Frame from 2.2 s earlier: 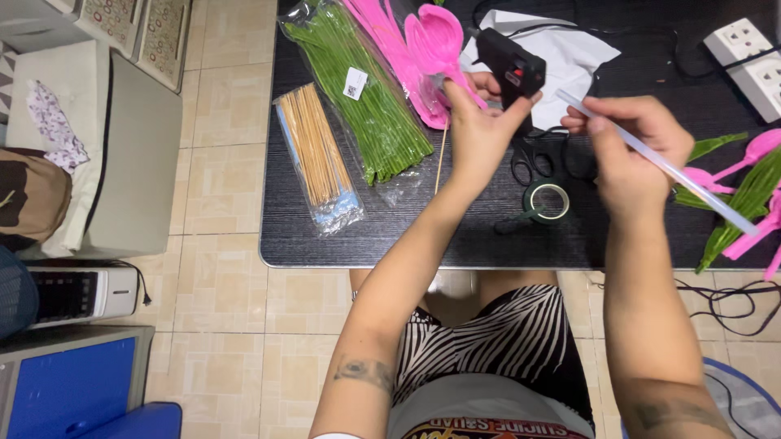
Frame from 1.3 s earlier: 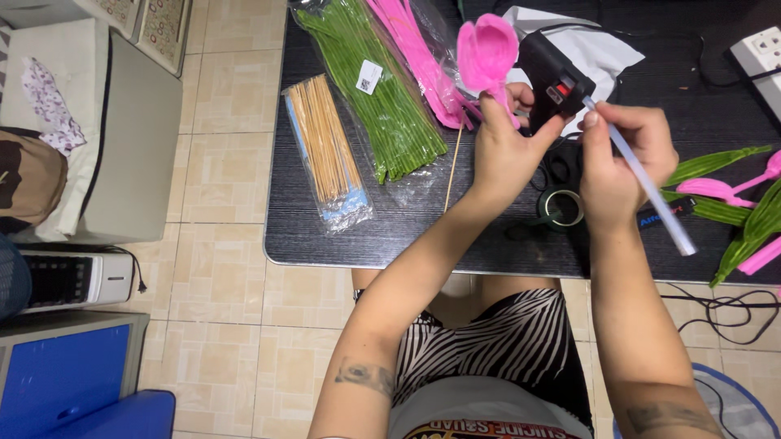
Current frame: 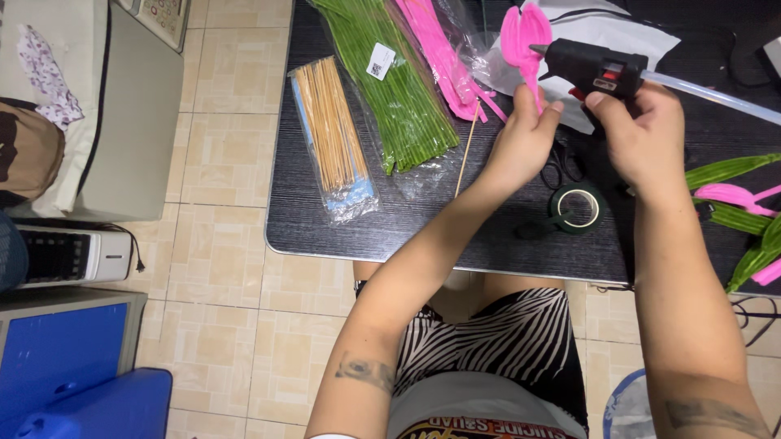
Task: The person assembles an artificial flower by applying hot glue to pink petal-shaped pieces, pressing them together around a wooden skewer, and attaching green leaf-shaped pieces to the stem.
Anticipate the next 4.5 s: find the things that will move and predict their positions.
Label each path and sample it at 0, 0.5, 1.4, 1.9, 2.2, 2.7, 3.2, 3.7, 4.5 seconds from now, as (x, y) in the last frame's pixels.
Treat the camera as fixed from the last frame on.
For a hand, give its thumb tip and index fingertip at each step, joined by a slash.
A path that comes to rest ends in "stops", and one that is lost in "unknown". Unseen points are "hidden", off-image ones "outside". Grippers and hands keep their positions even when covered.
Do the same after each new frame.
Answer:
black hot glue gun: (594, 67) (592, 72) (607, 85) (593, 91) (590, 97) (585, 108) (598, 103) (596, 109) (591, 113)
translucent glue stick: (710, 95) (712, 99) (763, 111) (747, 141) (737, 167) (724, 183) (734, 186) (734, 181) (726, 183)
pink pipe-cleaner flower head: (526, 44) (524, 39) (542, 44) (523, 43) (514, 43) (517, 44) (534, 49) (534, 50) (524, 51)
left hand: (558, 103)/(538, 96) (555, 100)/(534, 97) (542, 104)/(526, 92) (552, 109)/(538, 103) (554, 116)/(539, 105) (547, 117)/(529, 94) (554, 119)/(540, 110) stops
right hand: (596, 98)/(592, 92) (596, 105)/(590, 98) (615, 113)/(620, 103) (595, 120)/(607, 112) (591, 122)/(603, 110) (587, 130)/(597, 120) (589, 126)/(599, 115) (589, 130)/(599, 127) (584, 132)/(596, 131)

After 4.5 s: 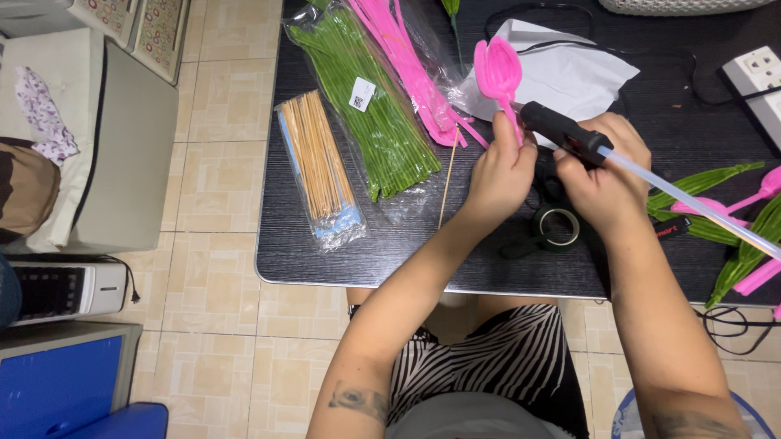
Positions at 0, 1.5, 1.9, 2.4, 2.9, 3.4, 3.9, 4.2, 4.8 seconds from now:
black hot glue gun: (565, 132) (536, 126) stops
translucent glue stick: (689, 200) (512, 221) stops
pink pipe-cleaner flower head: (498, 74) (531, 75) (541, 78) (547, 89) (478, 172) (369, 207) (378, 241) (399, 257) (400, 265)
wooden skewer: (448, 178) (448, 178) (448, 178) (448, 178) (448, 178) (448, 178) (460, 220) (468, 249) (467, 252)
left hand: (529, 140)/(509, 117) (550, 152)/(520, 150) (540, 151)/(533, 152) (531, 172)/(531, 170) (425, 200)/(440, 149) (328, 183)/(350, 168) (337, 208)/(364, 213) (371, 223)/(392, 225) (367, 226)/(390, 232)
right hand: (559, 150)/(570, 149) (586, 129)/(574, 130) (538, 152)/(539, 131) (555, 173)/(556, 160) (509, 217)/(516, 213) (427, 215)/(453, 222) (513, 262)/(501, 252) (507, 293)/(491, 276) (503, 294)/(482, 272)

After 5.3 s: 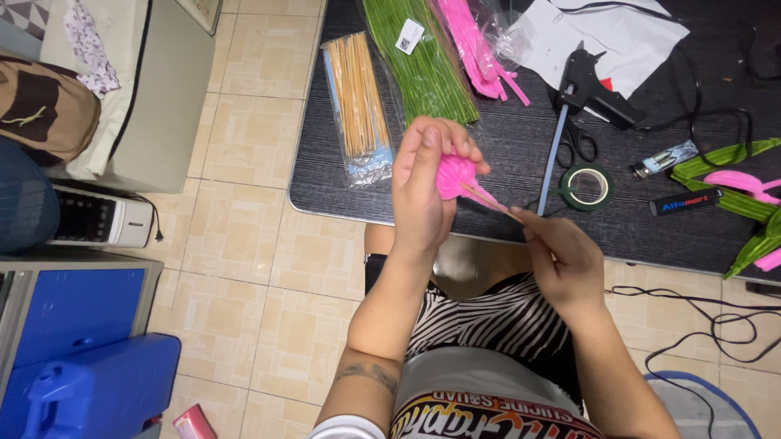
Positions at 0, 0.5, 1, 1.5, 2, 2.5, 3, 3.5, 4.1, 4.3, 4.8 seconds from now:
pink pipe-cleaner flower head: (455, 178) (455, 178) (453, 179) (452, 179) (462, 189) (464, 201) (466, 209) (462, 209) (459, 208) stops
wooden skewer: (500, 206) (500, 206) (500, 207) (500, 208) (494, 215) (484, 223) stops
right hand: (532, 234)/(518, 209) (529, 229)/(519, 207) (531, 232)/(518, 207) (530, 232)/(517, 209) (511, 233)/(502, 197) (499, 233)/(494, 225) (497, 235)/(492, 233) (496, 233)/(491, 232) (495, 233)/(489, 232) (494, 229)/(485, 226) (495, 232)/(485, 224)

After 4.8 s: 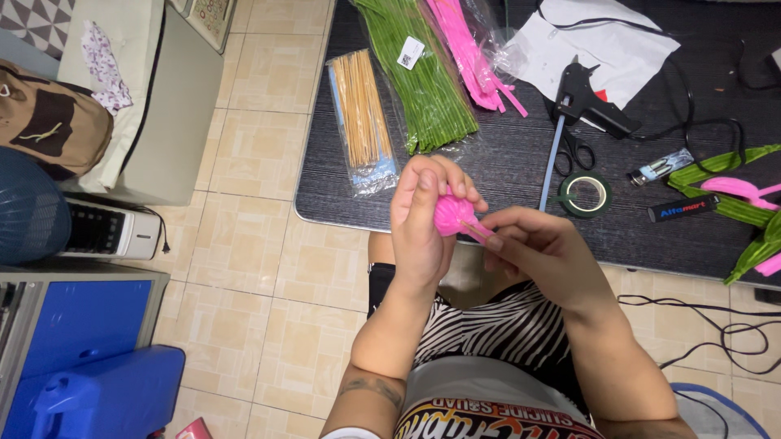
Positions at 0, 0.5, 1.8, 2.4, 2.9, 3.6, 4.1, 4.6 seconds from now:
left hand: (425, 173)/(446, 187) (426, 174)/(447, 189) (437, 173)/(454, 191) (441, 173)/(457, 190) stops
right hand: (493, 241)/(483, 234) (494, 241)/(490, 243) (495, 240)/(489, 262) (499, 239)/(492, 260) stops

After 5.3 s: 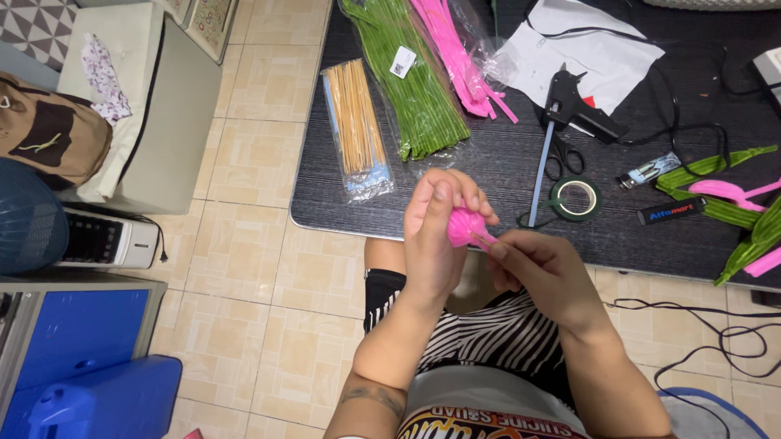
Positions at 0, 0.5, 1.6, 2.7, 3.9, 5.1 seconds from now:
black hot glue gun: (566, 100) (566, 100) (566, 93) (616, 79) (621, 75) (612, 89)
translucent glue stick: (541, 174) (541, 174) (543, 171) (744, 103) (740, 85) (728, 93)
pink pipe-cleaner flower head: (466, 228) (468, 226) (498, 93) (539, 85) (543, 90) (536, 85)
wooden skewer: (486, 243) (487, 242) (533, 181) (570, 168) stops
left hand: (441, 184)/(458, 200) (444, 183)/(460, 199) (477, 55)/(502, 68) (520, 48)/(542, 57) (524, 51)/(548, 61) (516, 48)/(540, 59)
right hand: (499, 248)/(494, 270) (499, 246)/(495, 268) (572, 130)/(581, 77) (613, 113)/(620, 87) (615, 107)/(615, 88) (607, 121)/(612, 99)

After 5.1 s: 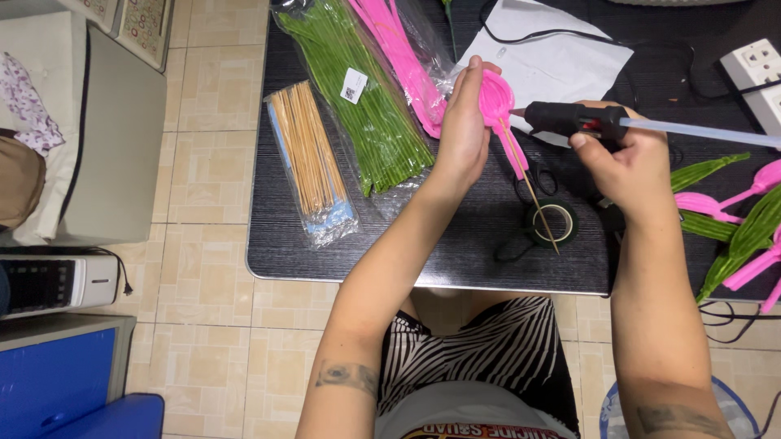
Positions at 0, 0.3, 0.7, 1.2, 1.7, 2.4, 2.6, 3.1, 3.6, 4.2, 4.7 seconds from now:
black hot glue gun: (576, 119) (572, 124) (571, 124) (585, 116) (606, 68) (594, 66) (600, 55) (604, 27) (591, 80) (566, 94) (568, 95)
translucent glue stick: (703, 132) (700, 132) (699, 133) (707, 122) (725, 30) (714, 26) (709, 9) outside (720, 23) (676, 36) (679, 37)
right hand: (574, 140)/(579, 114) (572, 144)/(577, 117) (572, 143)/(577, 120) (596, 141)/(597, 106) (606, 106)/(604, 86) (595, 105)/(595, 77) (606, 84)/(608, 44) (614, 56)/(643, 24) (598, 122)/(587, 102) (570, 132)/(571, 121) (572, 135)/(572, 124)

